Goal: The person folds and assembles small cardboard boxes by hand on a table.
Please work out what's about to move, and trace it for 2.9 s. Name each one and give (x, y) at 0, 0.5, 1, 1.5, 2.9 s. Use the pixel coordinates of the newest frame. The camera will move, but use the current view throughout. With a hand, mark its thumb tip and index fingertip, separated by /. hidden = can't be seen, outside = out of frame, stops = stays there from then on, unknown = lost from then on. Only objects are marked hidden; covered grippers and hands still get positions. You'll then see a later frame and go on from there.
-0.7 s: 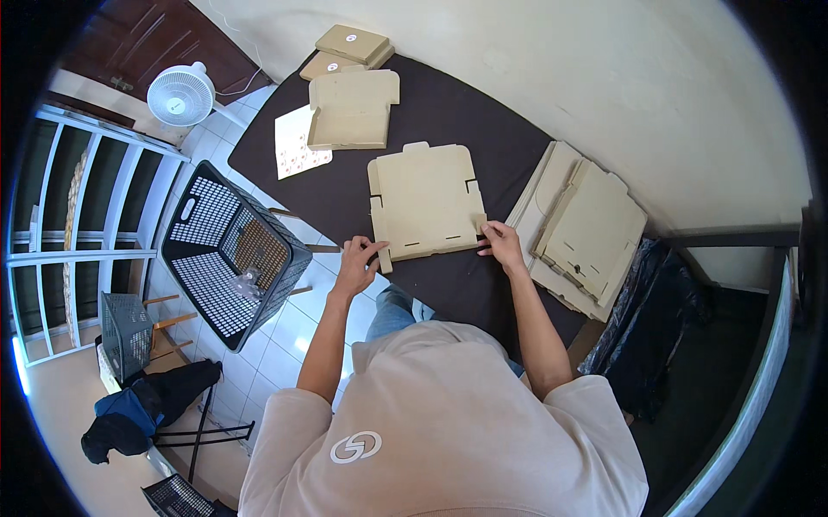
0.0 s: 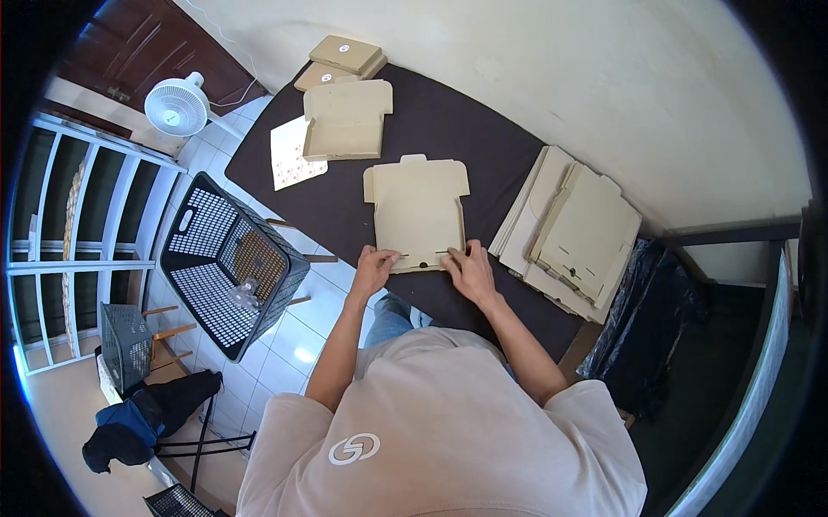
brown folding cardboard box: (418, 217) (417, 230) (419, 229) (421, 225) (382, 179)
left hand: (396, 257)/(396, 250) (403, 279)/(394, 280) (406, 275)/(398, 273) (411, 271)/(401, 271) (332, 283)/(325, 271)
right hand: (447, 262)/(453, 252) (447, 280)/(454, 259) (448, 274)/(455, 266) (451, 266)/(463, 254) (451, 235)/(448, 235)

